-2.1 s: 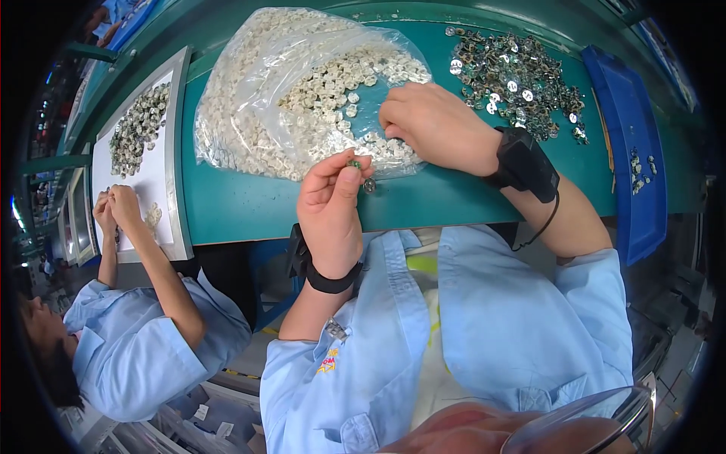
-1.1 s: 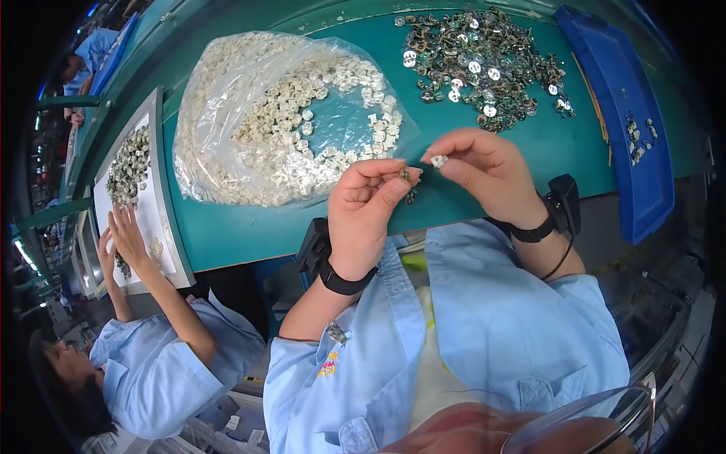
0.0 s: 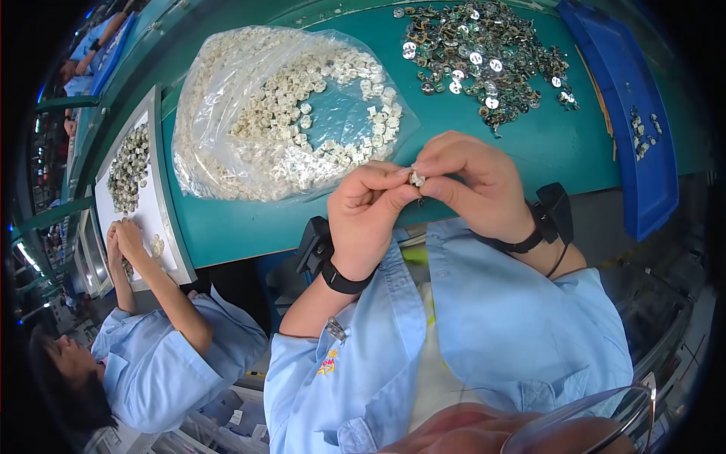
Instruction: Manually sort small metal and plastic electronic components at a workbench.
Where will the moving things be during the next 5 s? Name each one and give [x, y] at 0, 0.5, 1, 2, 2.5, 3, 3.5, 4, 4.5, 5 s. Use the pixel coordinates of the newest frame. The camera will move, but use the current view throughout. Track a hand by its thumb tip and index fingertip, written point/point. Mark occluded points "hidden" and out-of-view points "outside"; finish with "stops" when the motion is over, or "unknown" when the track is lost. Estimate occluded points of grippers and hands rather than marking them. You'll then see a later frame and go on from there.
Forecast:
small green round circuit board assembly: [414, 185] [397, 198] [388, 210] hidden hidden hidden hidden hidden hidden hidden
small white plastic holder: [417, 179] [398, 192] [396, 191] hidden hidden hidden hidden hidden hidden hidden
small green round circuit board assembly: hidden hidden hidden [403, 87] [414, 95] [348, 196] [332, 213] [312, 217] [267, 236] [231, 269]
left hand: [411, 193]/[403, 179] [404, 207]/[394, 202] [384, 192]/[391, 189] [364, 192]/[368, 178] [363, 217]/[367, 202] [372, 218]/[356, 192] [361, 223]/[340, 199] [320, 223]/[313, 197] [272, 234]/[260, 215] [236, 263]/[234, 242]
right hand: [428, 189]/[426, 174] [417, 204]/[411, 200] [407, 208]/[405, 188] [642, 120]/[649, 117] [431, 86]/[427, 70] [386, 170]/[372, 159] [366, 215]/[347, 194] [348, 224]/[329, 199] [326, 237]/[317, 225] [243, 180]/[236, 170]

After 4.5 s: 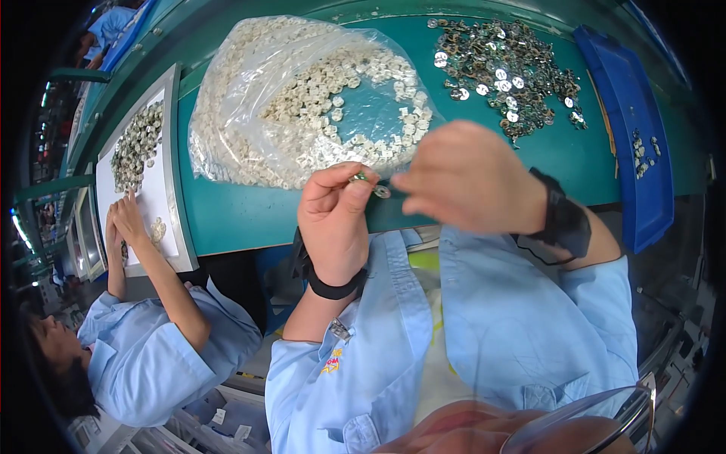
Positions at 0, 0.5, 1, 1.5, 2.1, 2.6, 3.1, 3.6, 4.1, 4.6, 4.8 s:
small green round circuit board assembly: [368, 183] [299, 225] [386, 185] [501, 160] [500, 158] [500, 156] [499, 159] [496, 160] [492, 166] [491, 166] [495, 173]
small white plastic holder: hidden hidden [451, 135] [530, 134] [524, 139] [520, 140] [507, 160] [491, 163] [486, 168] [487, 167] [490, 178]
left hand: [362, 187]/[352, 165] [300, 222]/[299, 199] [386, 187]/[383, 168] [489, 165]/[489, 147] unknown
right hand: [419, 195]/[415, 181] [310, 140]/[304, 129] [455, 138]/[444, 132] [535, 141]/[524, 128] [528, 143]/[516, 130] [525, 144]/[513, 133] [509, 167]/[507, 152] [496, 171]/[501, 158] [499, 176]/[498, 170] [492, 176]/[496, 165] [494, 181]/[498, 174]

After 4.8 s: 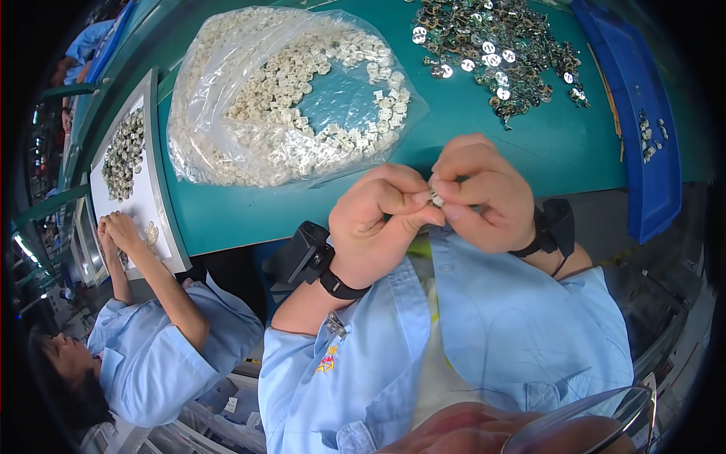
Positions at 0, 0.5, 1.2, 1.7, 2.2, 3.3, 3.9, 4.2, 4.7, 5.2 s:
small green round circuit board assembly: [433, 197] [431, 177] hidden hidden hidden hidden hidden hidden hidden hidden
small white plastic holder: [437, 197] [432, 173] hidden hidden hidden hidden hidden hidden hidden hidden
small green round circuit board assembly: [419, 35] [419, 35] [419, 35] [419, 35] [414, 43] [397, 158] [383, 177] [302, 178] [308, 182] [319, 176]
left hand: [436, 211]/[410, 210] [419, 173]/[416, 178] [415, 173]/[415, 148] [380, 161]/[390, 153] [379, 202]/[387, 190] [347, 209]/[328, 166] [320, 219]/[315, 194] [239, 223]/[232, 199] [229, 235]/[227, 211] [246, 230]/[244, 205]
right hand: [444, 200]/[443, 194] [437, 189]/[442, 169] [536, 118]/[540, 115] [645, 108]/[649, 105] [433, 66]/[422, 48] [358, 196]/[340, 171] [326, 222]/[304, 186] [307, 163]/[289, 141] [282, 174]/[281, 166] [290, 182]/[283, 169]

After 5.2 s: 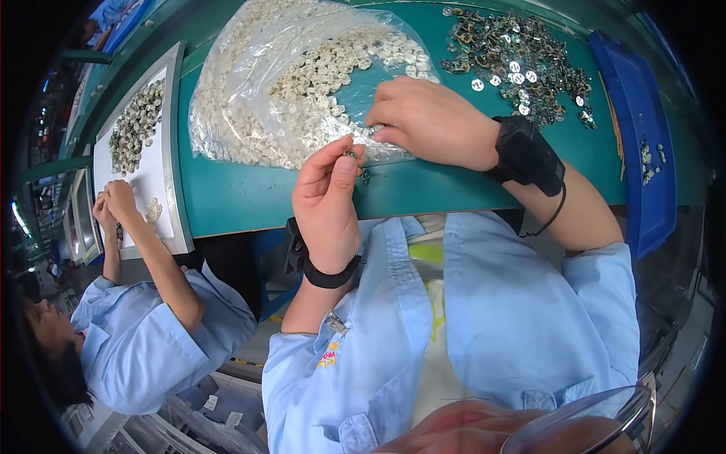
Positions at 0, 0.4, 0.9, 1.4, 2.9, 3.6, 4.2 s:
small green round circuit board assembly: [354, 160] [370, 157] [489, 150] [516, 149] [502, 151] hidden hidden
small white plastic holder: [375, 129] [419, 107] [524, 138] [546, 135] [504, 137] hidden hidden
left hand: [346, 162]/[344, 139] [363, 161]/[361, 137] [483, 152]/[482, 128] [512, 150]/[510, 132] [498, 138]/[500, 131] [506, 134]/[511, 127] unknown
right hand: [389, 130]/[383, 117] [418, 128]/[413, 107] [524, 144]/[523, 117] [545, 144]/[540, 125] [510, 154]/[519, 139] [645, 107]/[649, 104] [631, 84]/[631, 69]

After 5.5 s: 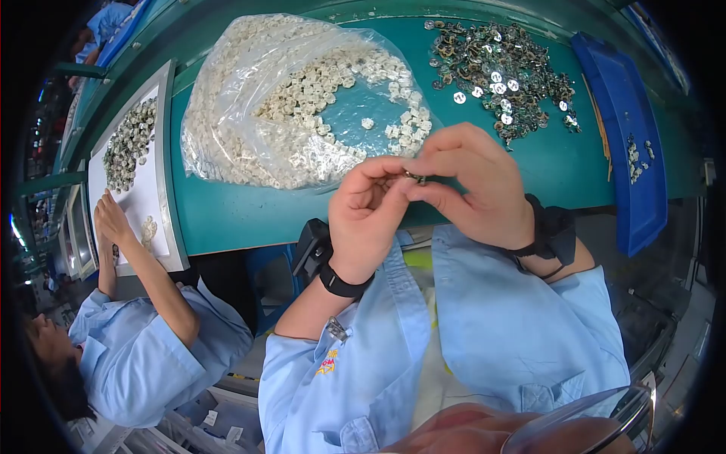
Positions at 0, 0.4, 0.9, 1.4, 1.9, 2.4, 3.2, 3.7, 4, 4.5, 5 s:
small green round circuit board assembly: [415, 177] [382, 185] [337, 180] [396, 175] [429, 175] [459, 175] [452, 187] [445, 183] [458, 179] hidden hidden
small white plastic holder: [368, 123] [368, 123] [367, 123] [426, 159] [452, 160] [439, 180] [424, 191] [423, 183] [436, 175] hidden hidden
left hand: [406, 183]/[404, 162] [374, 190]/[376, 172] [320, 191]/[323, 166] [386, 176]/[386, 158] unknown
right hand: [420, 195]/[424, 173] [400, 213]/[400, 198] [359, 136]/[354, 121] [431, 166]/[420, 146] [503, 157]/[496, 134] [504, 169]/[505, 151] [484, 181]/[482, 173] [472, 176]/[481, 153] [487, 172]/[498, 151] [633, 150]/[637, 153] [520, 74]/[516, 55]

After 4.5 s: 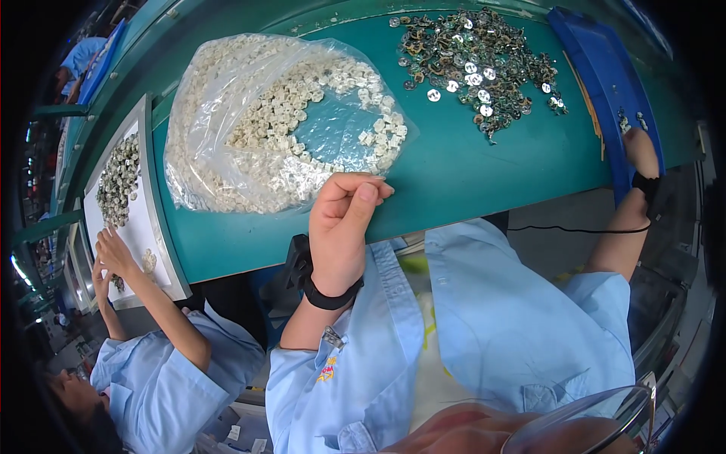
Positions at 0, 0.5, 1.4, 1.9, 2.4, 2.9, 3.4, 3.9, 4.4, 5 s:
small green round circuit board assembly: [433, 95] [433, 95] [453, 123] [427, 197] [403, 185] [404, 188] [394, 201] [360, 195] [335, 194] [381, 197]
small white plastic holder: hidden hidden hidden hidden hidden hidden hidden hidden [330, 167] [407, 192]
left hand: [368, 188]/[377, 182] [384, 202]/[393, 195] [392, 220]/[395, 208] [419, 227]/[418, 200] [399, 217]/[400, 198] [394, 218]/[384, 186] [380, 221]/[383, 201] [333, 207]/[342, 190] [287, 225]/[297, 202] [351, 222]/[356, 199]
right hand: [622, 131]/[627, 134] [470, 79]/[463, 56] [466, 130]/[445, 122] [439, 220]/[409, 173] [436, 208]/[422, 180] [427, 221]/[411, 197] [413, 227]/[399, 202] [387, 230]/[376, 217] [337, 172]/[331, 160] [409, 194]/[391, 182]

